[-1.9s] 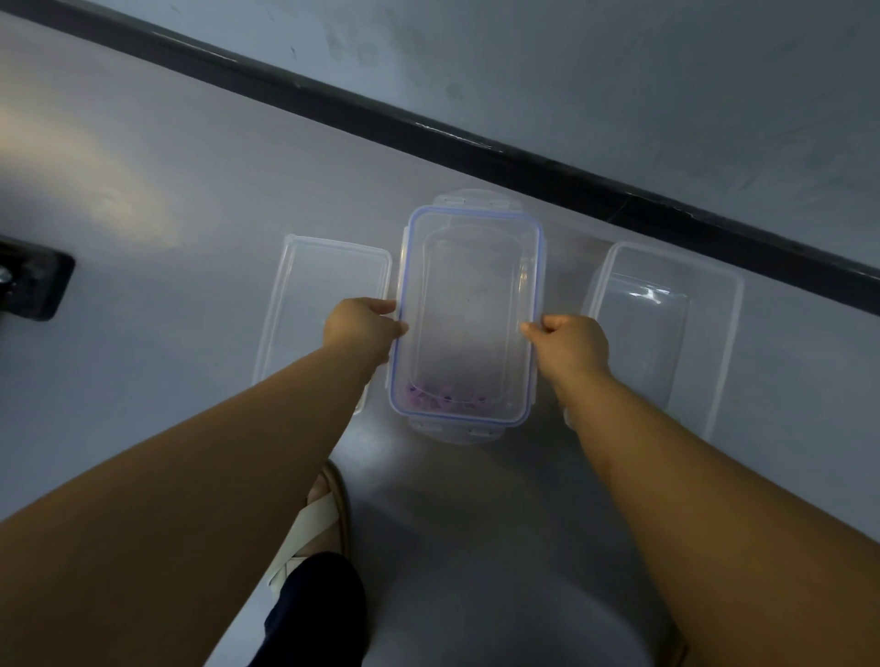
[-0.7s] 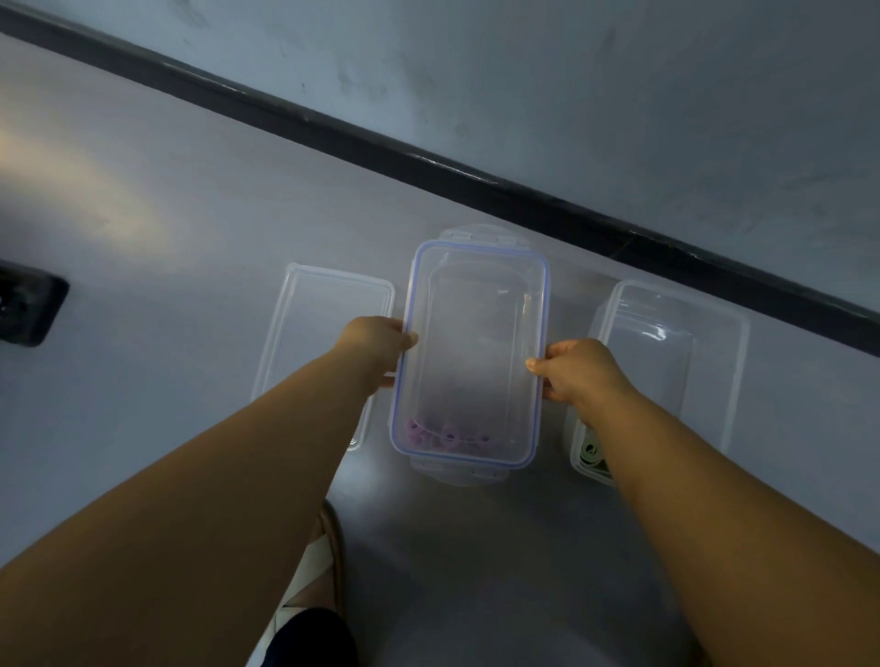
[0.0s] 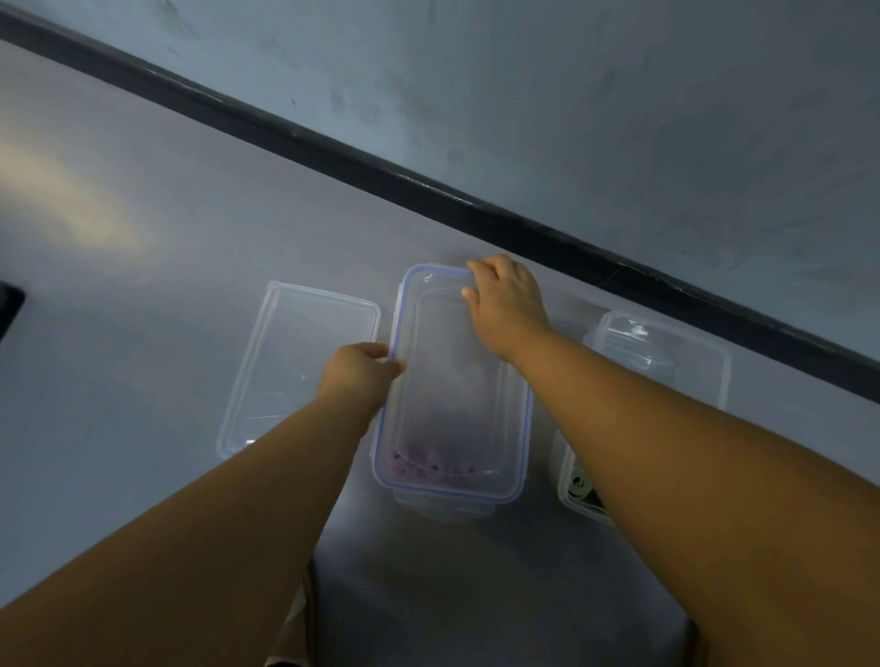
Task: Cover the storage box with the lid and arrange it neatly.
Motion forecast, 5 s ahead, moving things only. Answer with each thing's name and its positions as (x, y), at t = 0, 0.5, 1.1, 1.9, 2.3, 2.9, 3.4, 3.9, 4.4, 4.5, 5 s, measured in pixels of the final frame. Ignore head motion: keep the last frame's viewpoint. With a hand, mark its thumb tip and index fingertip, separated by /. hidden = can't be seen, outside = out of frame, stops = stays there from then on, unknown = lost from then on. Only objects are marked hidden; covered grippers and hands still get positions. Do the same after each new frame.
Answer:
plain clear plastic lid: (301, 377) (301, 377) (301, 377) (301, 377) (301, 377) (306, 374) (275, 362) (438, 323) (686, 451) (672, 446) (640, 417)
left hand: (405, 359)/(388, 348) (404, 359)/(387, 349) (405, 359)/(388, 346) (396, 394)/(380, 392) (397, 397)/(382, 397) (266, 435)/(229, 413) (217, 388)/(234, 403) (389, 308)/(407, 313) (649, 446)/(626, 422) (621, 447)/(606, 417) (596, 406)/(572, 380)
right hand: (466, 284)/(473, 257) (462, 283)/(473, 254) (433, 505)/(443, 412) (446, 490)/(445, 409) (431, 492)/(443, 412) (300, 401)/(357, 378) (268, 389)/(265, 378) (453, 381)/(447, 340) (766, 502)/(758, 481) (751, 497)/(747, 473) (711, 473)/(705, 442)

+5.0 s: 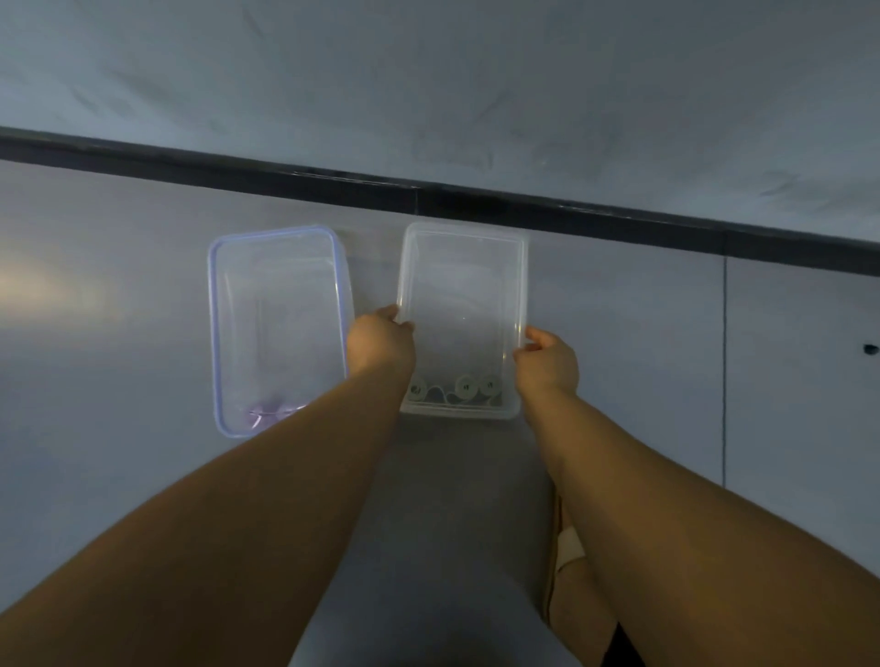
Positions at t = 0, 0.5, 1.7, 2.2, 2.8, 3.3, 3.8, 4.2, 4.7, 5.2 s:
left hand: (405, 319)/(390, 304) (406, 319)/(391, 312) (405, 355)/(392, 336) (405, 355)/(393, 348) (402, 357)/(393, 342) (408, 223)/(398, 249) (411, 231)/(408, 261) (389, 265)/(394, 283) (388, 309)/(393, 330) (412, 397)/(400, 396)
right hand: (522, 349)/(523, 325) (519, 334)/(526, 328) (519, 335)/(527, 329) (511, 339)/(522, 331) (509, 360)/(516, 365) (528, 232)/(522, 263) (523, 236)/(523, 269) (526, 274)/(525, 301) (515, 308)/(521, 338) (493, 387)/(513, 402)

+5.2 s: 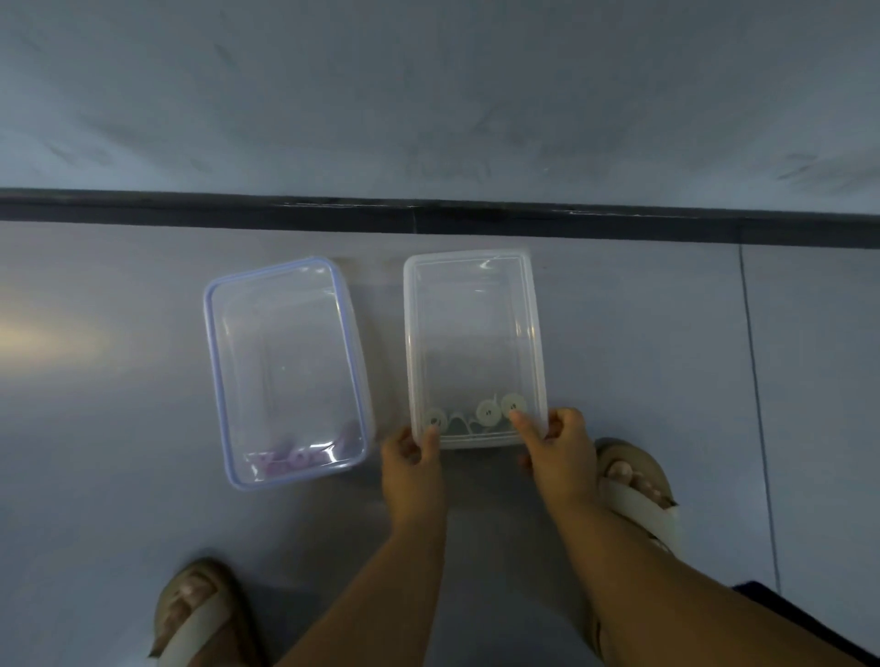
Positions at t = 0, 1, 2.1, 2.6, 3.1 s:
blue-rimmed clear lid: (287, 370) (287, 370) (294, 345) (301, 305) (301, 303)
clear storage box with purple rolls: (294, 377) (294, 377) (298, 353) (304, 315) (302, 314)
plain clear plastic lid: (476, 348) (478, 298) stops
clear storage box with green rolls: (474, 356) (478, 306) stops
left hand: (430, 427)/(417, 427) (430, 369)/(433, 367) (243, 436)/(243, 420) (248, 393)/(246, 384) (241, 410)/(249, 415)
right hand: (515, 409)/(538, 422) (529, 364)/(533, 365) (355, 412)/(374, 407) (365, 394)/(374, 381) (359, 401)/(374, 417)

